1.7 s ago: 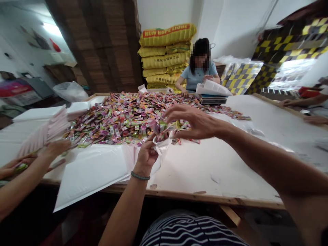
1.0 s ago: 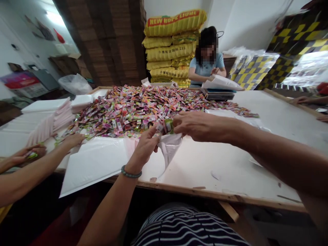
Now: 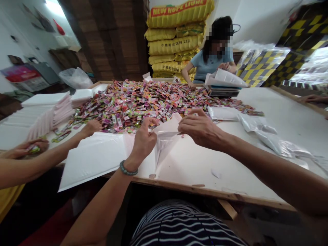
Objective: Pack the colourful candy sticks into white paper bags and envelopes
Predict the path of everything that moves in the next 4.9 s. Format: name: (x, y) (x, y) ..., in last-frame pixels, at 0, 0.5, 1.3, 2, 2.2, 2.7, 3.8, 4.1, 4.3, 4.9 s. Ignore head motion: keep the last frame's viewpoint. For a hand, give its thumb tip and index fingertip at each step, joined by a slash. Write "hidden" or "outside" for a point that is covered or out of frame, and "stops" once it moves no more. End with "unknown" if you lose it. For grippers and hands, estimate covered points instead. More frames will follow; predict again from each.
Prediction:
white padded envelope: (160, 147) (161, 163) (160, 160) stops
left hand: (153, 135)/(160, 126) (167, 171)/(175, 161) (164, 171)/(169, 164) (164, 172)/(170, 163) (164, 172)/(170, 164) (165, 172)/(170, 164) (165, 171)/(169, 164) (164, 173)/(168, 166) (164, 173)/(169, 166) (167, 172)/(170, 164)
right hand: (183, 131)/(179, 138) (175, 127)/(175, 123) (191, 143)/(191, 144) (198, 142)/(196, 141) (198, 138)/(197, 139) (189, 142)/(189, 143) (188, 137)/(189, 138) (186, 136)/(187, 130) (191, 142)/(190, 138) (190, 156)/(185, 144)

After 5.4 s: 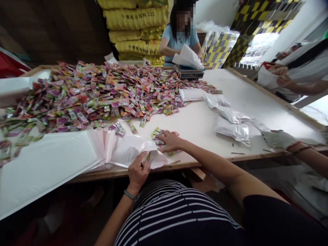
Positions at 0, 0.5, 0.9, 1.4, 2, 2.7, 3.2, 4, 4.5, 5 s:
white padded envelope: (135, 152) (132, 152) (141, 161) (140, 143) (135, 145) (141, 140) (149, 133) (147, 140) (148, 145) (137, 132)
bunch of colourful candy sticks: (164, 140) (158, 129) (165, 154) (170, 130) (166, 130) (158, 77) hidden (125, 122) hidden hidden
green and pink candy stick: hidden hidden hidden (176, 145) (176, 145) (176, 145) (176, 145) (172, 126) hidden hidden
left hand: (145, 161)/(146, 153) (144, 165)/(146, 156) (148, 170)/(150, 158) (146, 146)/(148, 134) (155, 145)/(154, 131) (151, 124)/(150, 108) (149, 127)/(148, 114) (131, 135)/(136, 114) (139, 133)/(136, 112) (131, 125)/(127, 110)
right hand: (161, 151)/(156, 136) (158, 137)/(156, 131) (173, 161)/(167, 150) (169, 137)/(165, 134) (168, 139)/(162, 138) (148, 120)/(147, 118) (147, 116)/(147, 122) (172, 130)/(167, 121) (146, 133)/(145, 136) (143, 133)/(142, 138)

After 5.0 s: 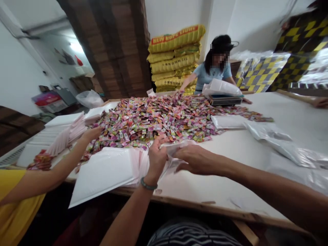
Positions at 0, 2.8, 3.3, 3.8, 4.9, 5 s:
white padded envelope: (172, 157) (190, 196) (187, 198) (187, 198) (186, 186) (186, 186)
left hand: (167, 150)/(165, 136) (188, 211)/(184, 205) (173, 175)/(174, 177) (169, 168)/(172, 171) (174, 167)/(170, 163) (177, 172)/(172, 164)
right hand: (178, 160)/(176, 164) (187, 189)/(184, 182) (186, 200)/(194, 191) (181, 181)/(188, 180) unknown

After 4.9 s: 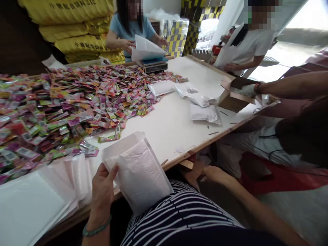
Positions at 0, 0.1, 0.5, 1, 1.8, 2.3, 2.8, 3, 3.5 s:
white padded envelope: (138, 172) (138, 173) (144, 176) (151, 173) (155, 175) (146, 172) (144, 171) (148, 165) (173, 120)
left hand: (118, 164)/(114, 159) (123, 167)/(117, 159) (128, 157)/(124, 155) (124, 158)/(122, 162) (128, 175)/(132, 167) (120, 170)/(123, 171) unknown

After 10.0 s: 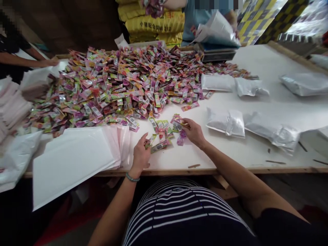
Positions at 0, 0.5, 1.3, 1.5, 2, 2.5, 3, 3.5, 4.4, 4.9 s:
bunch of colourful candy sticks: (159, 144) (164, 161) (164, 161) (161, 159) (171, 153) (165, 155) (159, 156) (157, 153) (173, 145) (183, 148)
white padded envelope: (72, 163) (72, 163) (72, 163) (72, 163) (72, 163) (72, 163) (72, 163) (68, 171) (141, 136) (147, 131)
left hand: (150, 145)/(149, 133) (151, 162)/(158, 160) (158, 163)/(160, 154) (157, 162)/(152, 145) (168, 163)/(168, 147) (157, 163)/(159, 153) (161, 159)/(156, 148) (102, 155)/(97, 150) (160, 151)/(162, 137) (168, 155)/(172, 139)
right hand: (183, 128)/(180, 121) (174, 138)/(174, 130) (158, 127)/(164, 126) (152, 138)/(150, 135) (186, 119)/(186, 116) (161, 142)/(159, 140) (160, 166)/(157, 146) (164, 158)/(157, 146) (179, 152)/(172, 142) (171, 149)/(172, 147)

